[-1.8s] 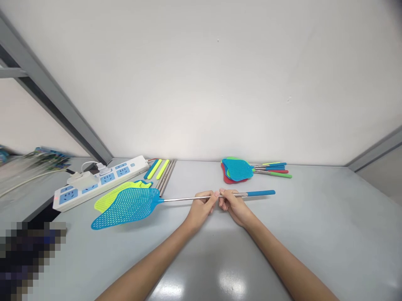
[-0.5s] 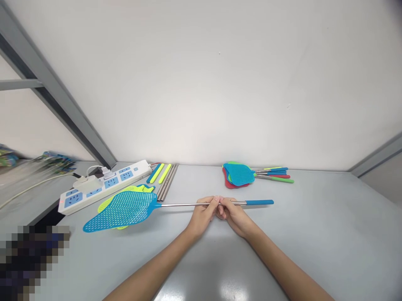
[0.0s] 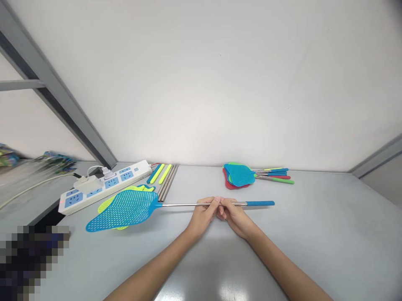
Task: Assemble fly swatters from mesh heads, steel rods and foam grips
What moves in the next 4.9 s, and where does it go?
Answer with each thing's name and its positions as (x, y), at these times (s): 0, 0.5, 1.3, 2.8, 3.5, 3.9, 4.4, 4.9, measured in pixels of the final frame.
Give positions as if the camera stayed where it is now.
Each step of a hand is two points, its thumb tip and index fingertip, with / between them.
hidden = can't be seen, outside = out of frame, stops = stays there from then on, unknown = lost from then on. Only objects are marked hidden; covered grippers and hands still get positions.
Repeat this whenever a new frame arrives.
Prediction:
blue fly swatter with telescopic steel rod and blue grip: (182, 205) (186, 201) (187, 201) (190, 200) (187, 203) (190, 201) (187, 203) (190, 197)
left hand: (220, 197)/(223, 215) (218, 196)/(215, 212) (219, 196)/(219, 211) (217, 196)/(215, 213) (211, 202)/(208, 214) (214, 198)/(212, 210) (214, 199)/(213, 211) (217, 192)/(220, 207)

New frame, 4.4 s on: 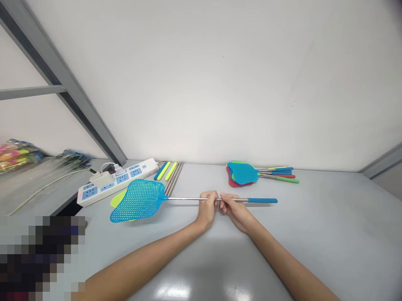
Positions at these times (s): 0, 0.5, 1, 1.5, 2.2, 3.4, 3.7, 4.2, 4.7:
blue fly swatter with telescopic steel rod and blue grip: (192, 198) (194, 193) (194, 192) (197, 193) (200, 193) (197, 193) (186, 201) (187, 196) (190, 191)
left hand: (217, 195)/(216, 207) (220, 189)/(223, 203) (222, 188)/(223, 203) (225, 190)/(219, 206) (222, 186)/(214, 205) (221, 186)/(217, 203) (228, 192)/(225, 208) (226, 189)/(222, 211) (225, 188)/(222, 206)
right hand: (224, 193)/(223, 208) (227, 191)/(226, 203) (229, 190)/(227, 206) (226, 193)/(229, 205) (233, 189)/(234, 201) (240, 186)/(243, 198) (230, 192)/(231, 205) (229, 190)/(229, 206) (229, 190)/(228, 203)

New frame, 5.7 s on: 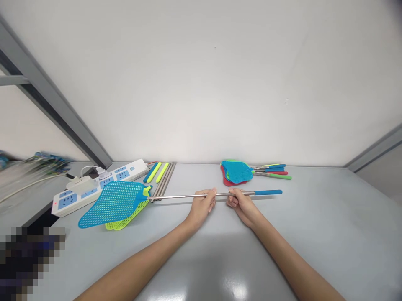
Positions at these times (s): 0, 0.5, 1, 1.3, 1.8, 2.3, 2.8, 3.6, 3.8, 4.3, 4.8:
blue fly swatter with telescopic steel rod and blue grip: (181, 196) (183, 192) (180, 191) (181, 191) (180, 192) (173, 200) (171, 200) (175, 195) (177, 196) (178, 195) (174, 196)
left hand: (215, 188)/(210, 205) (214, 188)/(209, 204) (213, 186)/(211, 203) (217, 188)/(211, 203) (220, 189)/(214, 204) (222, 191)/(220, 209) (220, 191)/(219, 210) (217, 189)/(211, 205) (218, 188)/(210, 203) (219, 187)/(213, 202) (223, 192)/(218, 205)
right hand: (229, 189)/(234, 200) (230, 188)/(234, 200) (231, 185)/(235, 198) (231, 185)/(233, 199) (230, 187)/(227, 200) (226, 191)/(223, 209) (225, 190)/(231, 205) (232, 189)/(238, 203) (232, 190)/(238, 202) (232, 189)/(237, 201) (229, 189)/(229, 202)

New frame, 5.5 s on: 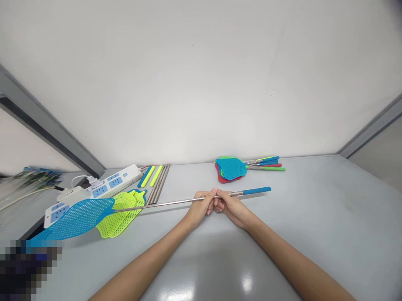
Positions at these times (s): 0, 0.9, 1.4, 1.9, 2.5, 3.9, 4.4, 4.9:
blue fly swatter with telescopic steel rod and blue grip: (156, 205) (157, 205) (160, 203) (163, 203) (164, 205) (155, 202) (147, 203) (146, 203)
left hand: (216, 190)/(213, 209) (214, 189)/(213, 209) (213, 187)/(208, 209) (212, 187)/(206, 209) (211, 188)/(204, 206) (215, 190)/(210, 207) (214, 189)/(216, 207) (215, 190)/(216, 207)
right hand: (217, 191)/(219, 205) (220, 189)/(223, 203) (223, 188)/(226, 202) (224, 188)/(227, 204) (228, 186)/(233, 199) (224, 187)/(224, 205) (219, 189)/(221, 207) (218, 191)/(221, 206)

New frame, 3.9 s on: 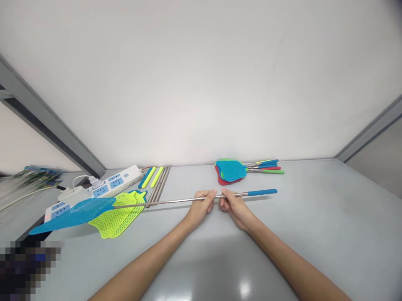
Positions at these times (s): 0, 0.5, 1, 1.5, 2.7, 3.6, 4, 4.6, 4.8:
blue fly swatter with telescopic steel rod and blue grip: (157, 202) (150, 203) (149, 203) (151, 202) (158, 204) (155, 203) (156, 202) (140, 209) (139, 211)
right hand: (225, 189)/(225, 206) (220, 191)/(222, 208) (219, 192)/(222, 207) (221, 192)/(223, 206) (232, 187)/(232, 198) (233, 185)/(232, 197) (232, 184)/(230, 197) (220, 192)/(215, 207) (222, 191)/(216, 207)

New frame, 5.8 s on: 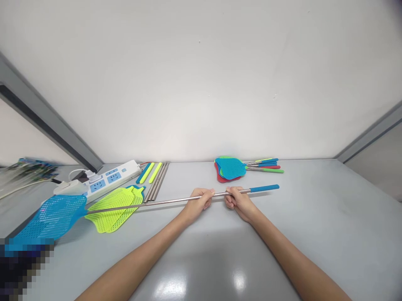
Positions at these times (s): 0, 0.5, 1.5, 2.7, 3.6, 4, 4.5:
left hand: (215, 189)/(205, 206) (213, 189)/(204, 206) (215, 192)/(205, 208) (219, 195)/(207, 205) (221, 194)/(220, 212) (219, 197)/(210, 210) (214, 194)/(203, 207)
right hand: (228, 188)/(232, 202) (229, 187)/(232, 202) (224, 191)/(232, 205) (229, 186)/(232, 203) (222, 192)/(223, 210) (223, 194)/(232, 209) (231, 190)/(241, 204)

